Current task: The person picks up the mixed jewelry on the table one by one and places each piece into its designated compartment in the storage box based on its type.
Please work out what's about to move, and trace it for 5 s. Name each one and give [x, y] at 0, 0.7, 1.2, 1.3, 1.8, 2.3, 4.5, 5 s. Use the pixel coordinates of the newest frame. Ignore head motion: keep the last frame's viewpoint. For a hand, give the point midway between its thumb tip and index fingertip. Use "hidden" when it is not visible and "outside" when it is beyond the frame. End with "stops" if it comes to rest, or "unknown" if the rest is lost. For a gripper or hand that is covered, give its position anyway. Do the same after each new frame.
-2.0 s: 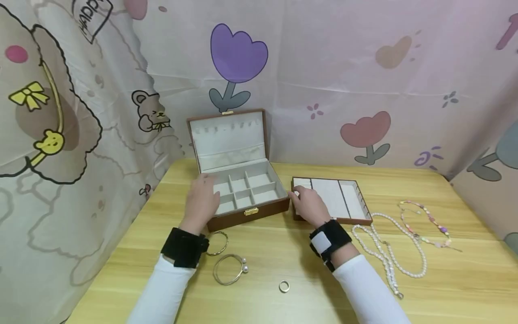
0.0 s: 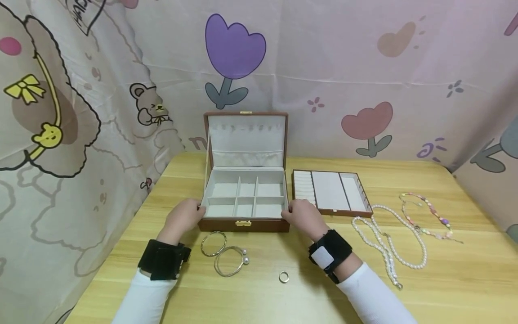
brown jewelry tray with white lining: [331, 193] [331, 193] [331, 193] [331, 193] [332, 198] [329, 204] stops
left hand: [196, 212] [213, 191] [297, 222] [296, 223] [297, 228] [293, 236] [319, 253] [324, 251]
right hand: [285, 218] [311, 209] [369, 209] [370, 213] [375, 216] [373, 223] unknown

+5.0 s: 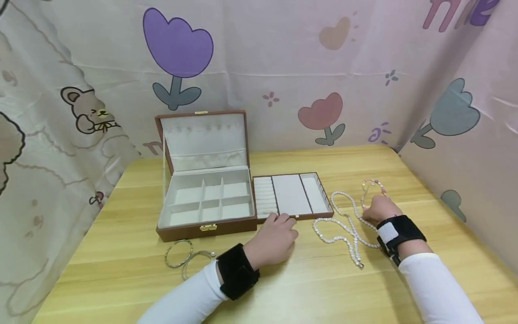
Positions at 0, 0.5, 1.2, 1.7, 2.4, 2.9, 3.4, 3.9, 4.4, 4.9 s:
colorful bead necklace: [373, 193] [361, 196] [290, 197] [239, 192] [206, 147] [201, 146] [198, 148] [194, 146] stops
white pearl necklace: [339, 238] [339, 238] [339, 238] [339, 238] [339, 238] [339, 238] [339, 238] [339, 238] [339, 238] [302, 238]
left hand: [288, 243] [300, 229] [295, 202] [238, 175] [203, 129] [208, 131] [209, 139] [218, 152] [290, 230] [298, 247]
right hand: [369, 216] [373, 183] [302, 184] [253, 164] [223, 138] [216, 135] [219, 141] [232, 151] [302, 223] [321, 255]

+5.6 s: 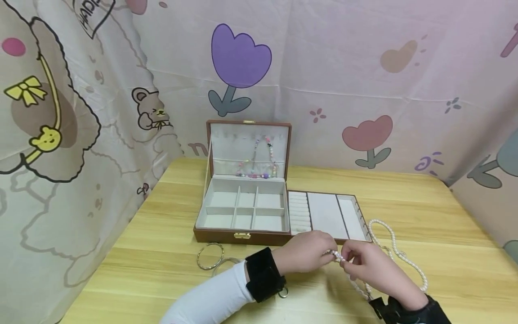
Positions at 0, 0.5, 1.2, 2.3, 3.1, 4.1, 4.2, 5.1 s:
white pearl necklace: [346, 269] [330, 252] [302, 232] [239, 170] [234, 153] stops
left hand: [330, 262] [321, 235] [290, 221] [231, 162] [224, 144] [223, 141] [222, 141] [224, 151]
right hand: [339, 267] [333, 245] [310, 207] [241, 164] [231, 147] [231, 143] [231, 144] [230, 153]

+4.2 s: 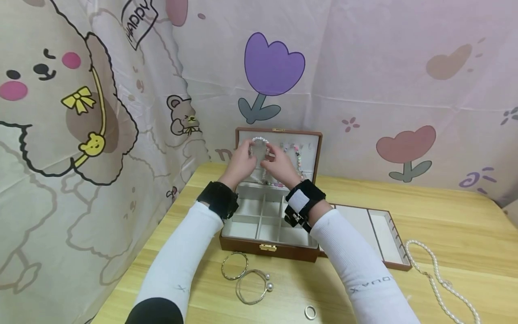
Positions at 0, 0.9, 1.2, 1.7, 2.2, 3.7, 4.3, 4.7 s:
white pearl necklace: [258, 160] [259, 161] [259, 162] [260, 162] [269, 167] stops
white pearl necklace: [439, 283] [439, 283] [439, 283] [439, 283] [439, 283] [439, 283] [440, 272] [440, 277]
left hand: [250, 149] [251, 158] [252, 161] [250, 166] [258, 193] [422, 306] [424, 302] [418, 307]
right hand: [259, 152] [257, 161] [259, 168] [263, 171] [302, 190] [423, 299] [433, 314] [433, 314]

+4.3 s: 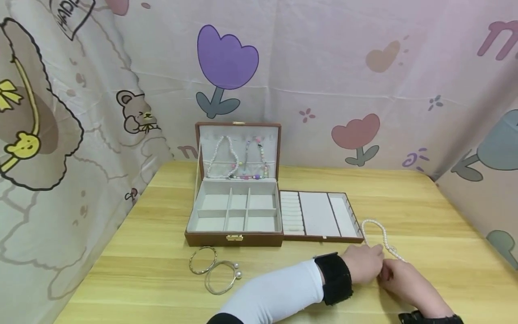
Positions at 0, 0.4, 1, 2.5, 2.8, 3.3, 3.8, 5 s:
white pearl necklace: [382, 243] [382, 248] [388, 260] [292, 207] [271, 187] [257, 161] [248, 163] [241, 155]
left hand: [374, 272] [370, 277] [377, 260] [287, 191] [269, 174] [246, 146] [241, 138] [231, 132]
right hand: [381, 282] [382, 281] [375, 279] [295, 205] [274, 182] [256, 146] [247, 139] [247, 141]

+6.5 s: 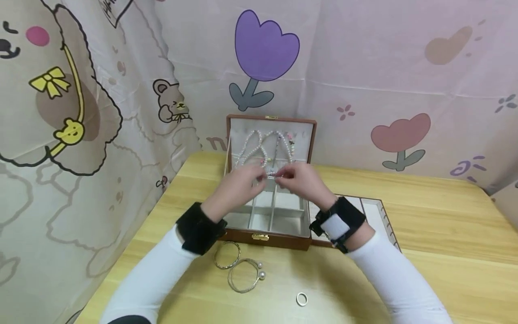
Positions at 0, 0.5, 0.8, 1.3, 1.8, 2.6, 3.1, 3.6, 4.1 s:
silver bangle with pearl ends: [245, 275] [245, 275] [245, 277] [247, 276] [247, 258] [235, 212] [234, 215] [236, 218] [234, 220]
left hand: [261, 184] [238, 265] [238, 264] [238, 260] [239, 247] [223, 204] [224, 206] [220, 213] [219, 230]
right hand: [270, 182] [260, 271] [258, 276] [260, 273] [262, 255] [243, 213] [246, 229] [246, 238] [255, 237]

